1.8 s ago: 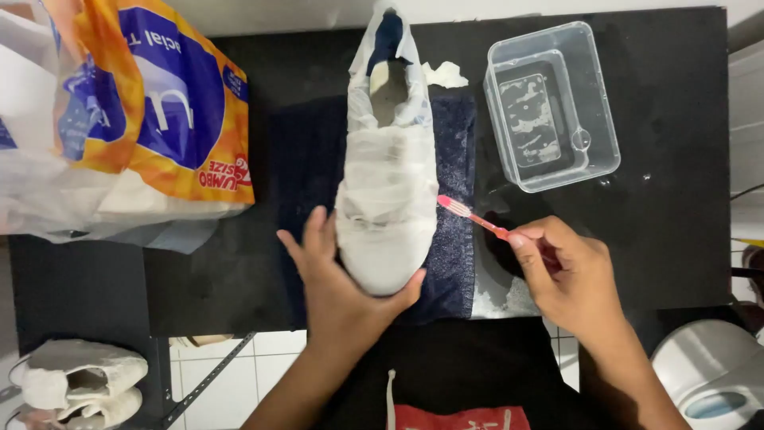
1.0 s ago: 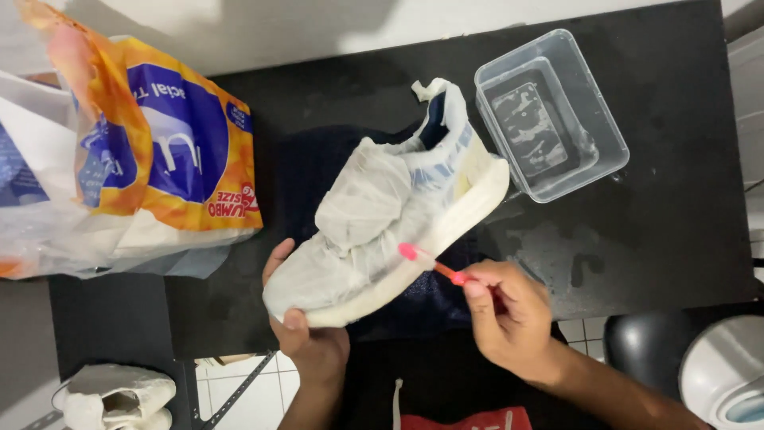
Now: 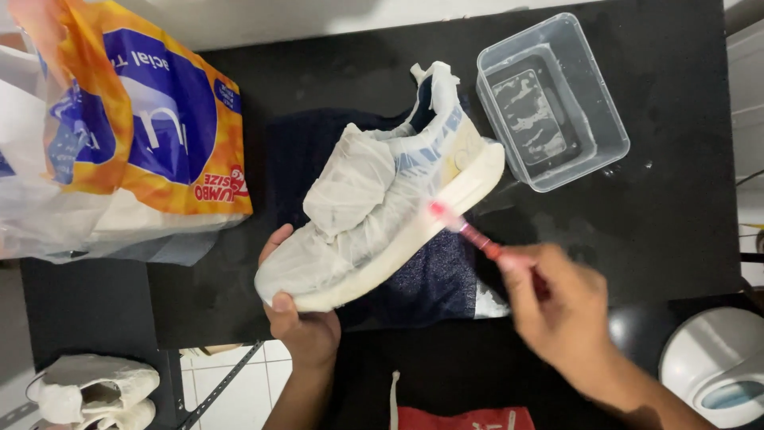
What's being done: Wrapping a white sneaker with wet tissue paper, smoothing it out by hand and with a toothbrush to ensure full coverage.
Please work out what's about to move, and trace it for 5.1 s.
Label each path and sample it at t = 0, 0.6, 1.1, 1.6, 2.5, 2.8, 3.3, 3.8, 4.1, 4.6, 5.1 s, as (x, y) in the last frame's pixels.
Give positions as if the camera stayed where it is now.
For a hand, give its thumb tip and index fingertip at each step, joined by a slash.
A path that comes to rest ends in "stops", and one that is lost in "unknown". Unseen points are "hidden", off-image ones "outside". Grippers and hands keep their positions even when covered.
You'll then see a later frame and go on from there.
white sneaker wrapped in tissue: (380, 205) (377, 204) (379, 203) (379, 207) (377, 204) (375, 203) (364, 202) (364, 202) (371, 197) (380, 200) (380, 200)
pink-red toothbrush: (489, 248) (505, 236) (520, 228) (540, 207) (507, 225) (493, 228) (470, 250) (493, 250) (377, 317) (531, 203) (521, 216)
right hand: (506, 263)/(503, 261) (522, 249)/(519, 248) (536, 243)/(534, 248) (556, 222)/(551, 223) (522, 235)/(518, 230) (512, 237)/(503, 229) (492, 260)/(481, 254) (510, 263)/(508, 252) (394, 329)/(392, 307) (544, 213)/(546, 223) (535, 229)/(535, 235)

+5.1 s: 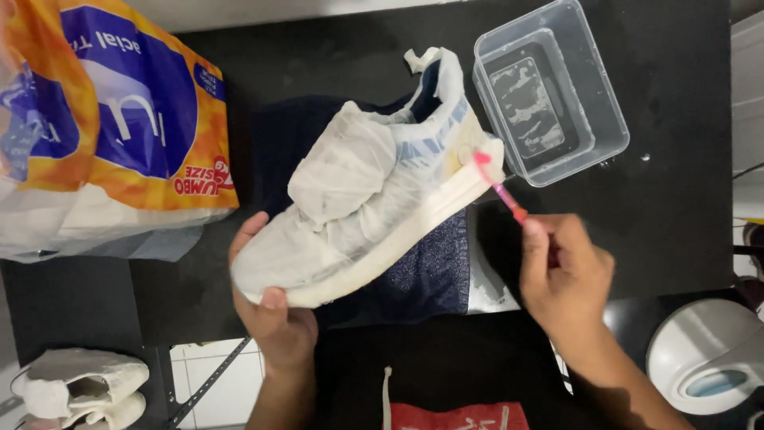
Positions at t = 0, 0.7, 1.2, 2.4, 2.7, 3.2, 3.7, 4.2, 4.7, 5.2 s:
white sneaker wrapped in tissue: (372, 196) (349, 253) (386, 237) (431, 203) (374, 205) (361, 206) stops
pink-red toothbrush: (518, 213) (525, 227) (535, 245) (711, 160) (672, 210) (433, 262) (418, 282) (438, 273) (521, 230) (548, 212)
left hand: (275, 289)/(262, 218) (260, 308)/(252, 263) (330, 311)/(311, 296) (332, 284)/(309, 224) (301, 273)/(292, 245) (296, 272)/(292, 253) (298, 275)/(290, 248) (301, 276)/(291, 250) (303, 279)/(294, 253) (305, 279)/(294, 256)
right hand: (532, 226)/(531, 232) (533, 258)/(500, 275) (476, 298)/(489, 284) (614, 214)/(570, 115) (667, 262)/(617, 234) (448, 274)/(439, 267) (434, 299)/(423, 292) (446, 289)/(440, 282) (541, 243)/(515, 239) (562, 211)/(573, 229)

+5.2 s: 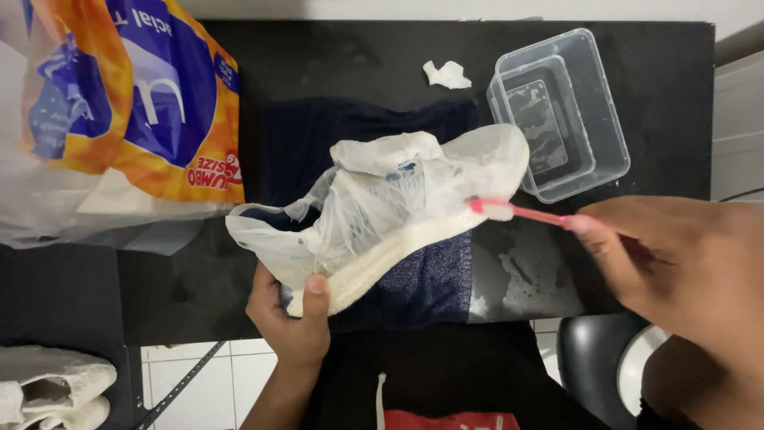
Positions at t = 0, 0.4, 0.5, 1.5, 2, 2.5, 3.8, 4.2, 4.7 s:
pink-red toothbrush: (563, 222) (521, 226) (529, 227) (497, 258) (560, 243) (535, 249) (523, 243) (502, 255) (558, 238)
right hand: (579, 221)/(585, 239) (533, 229)/(525, 242) (541, 233)/(531, 243) (511, 266)/(502, 273) (575, 242)/(568, 260) (545, 253)/(559, 257) (533, 253)/(526, 268) (514, 267)/(514, 274) (485, 220)/(510, 207)

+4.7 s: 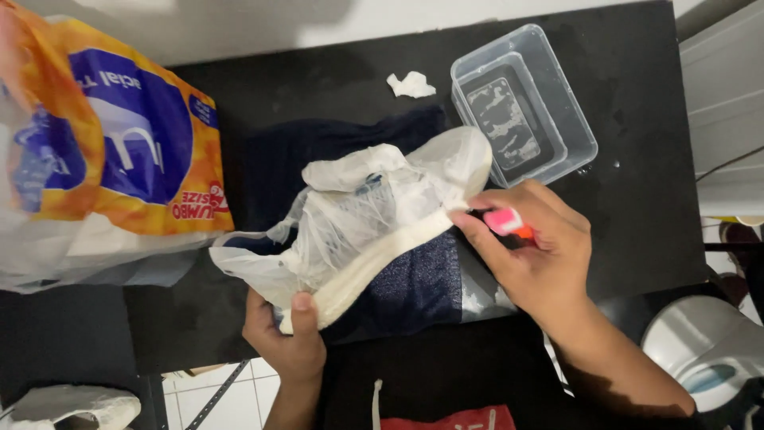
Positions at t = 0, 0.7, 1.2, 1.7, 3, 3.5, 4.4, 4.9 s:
pink-red toothbrush: (521, 231) (501, 194) (492, 201) (461, 217) (489, 234) (477, 232) (520, 193) (489, 209)
right hand: (451, 221)/(472, 205) (456, 205)/(457, 214) (464, 202)/(458, 188) (479, 193)/(449, 192) (498, 251)/(489, 226) (478, 239)/(479, 222) (531, 195)/(520, 187) (491, 214)/(500, 208)

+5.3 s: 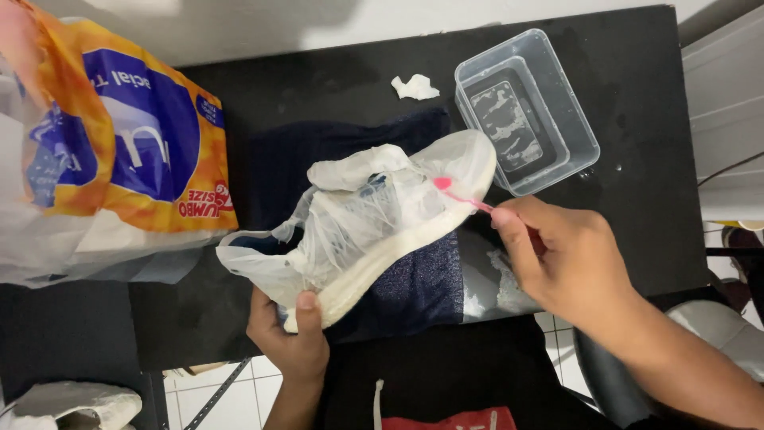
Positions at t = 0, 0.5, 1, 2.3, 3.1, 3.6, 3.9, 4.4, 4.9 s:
white sneaker wrapped in tissue: (357, 222) (367, 231) (362, 226) (356, 230) (347, 225) (359, 180) stops
pink-red toothbrush: (492, 210) (545, 227) (441, 266) (486, 221) (445, 202) (436, 171) (431, 180) (482, 217) (456, 198)
left hand: (305, 294)/(296, 276) (318, 300)/(298, 279) (306, 295)/(287, 268) (353, 349)/(260, 256) (350, 410)/(272, 297) (404, 319)/(312, 290) (399, 301)/(330, 270) (295, 243)/(279, 212) (321, 97)/(293, 91)
right hand: (503, 219)/(499, 237) (552, 234)/(587, 264) (446, 272)/(454, 279) (466, 229)/(464, 234) (415, 210)/(426, 217) (402, 179)/(427, 194) (402, 192)/(420, 198) (492, 231)/(484, 218) (462, 206)/(478, 196)

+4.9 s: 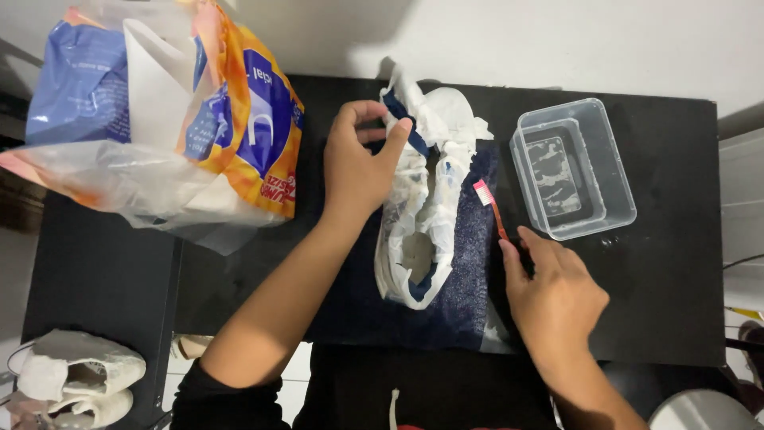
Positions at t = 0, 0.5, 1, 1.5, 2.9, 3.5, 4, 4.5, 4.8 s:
left hand: (408, 121)/(382, 112) (403, 130)/(383, 119) (390, 124)/(389, 110) (420, 140)/(396, 123) (438, 152)/(407, 142) (426, 138)/(396, 140) (424, 138)/(419, 136) (373, 168)/(415, 150) (393, 184)/(445, 166)
right hand: (506, 240)/(523, 234) (414, 106)/(448, 84) (456, 101)/(453, 102) (460, 106)/(453, 99) (466, 110)/(467, 114) (463, 115)/(454, 112) (459, 144)/(455, 134) (515, 171)/(477, 129) (500, 198)/(445, 174)

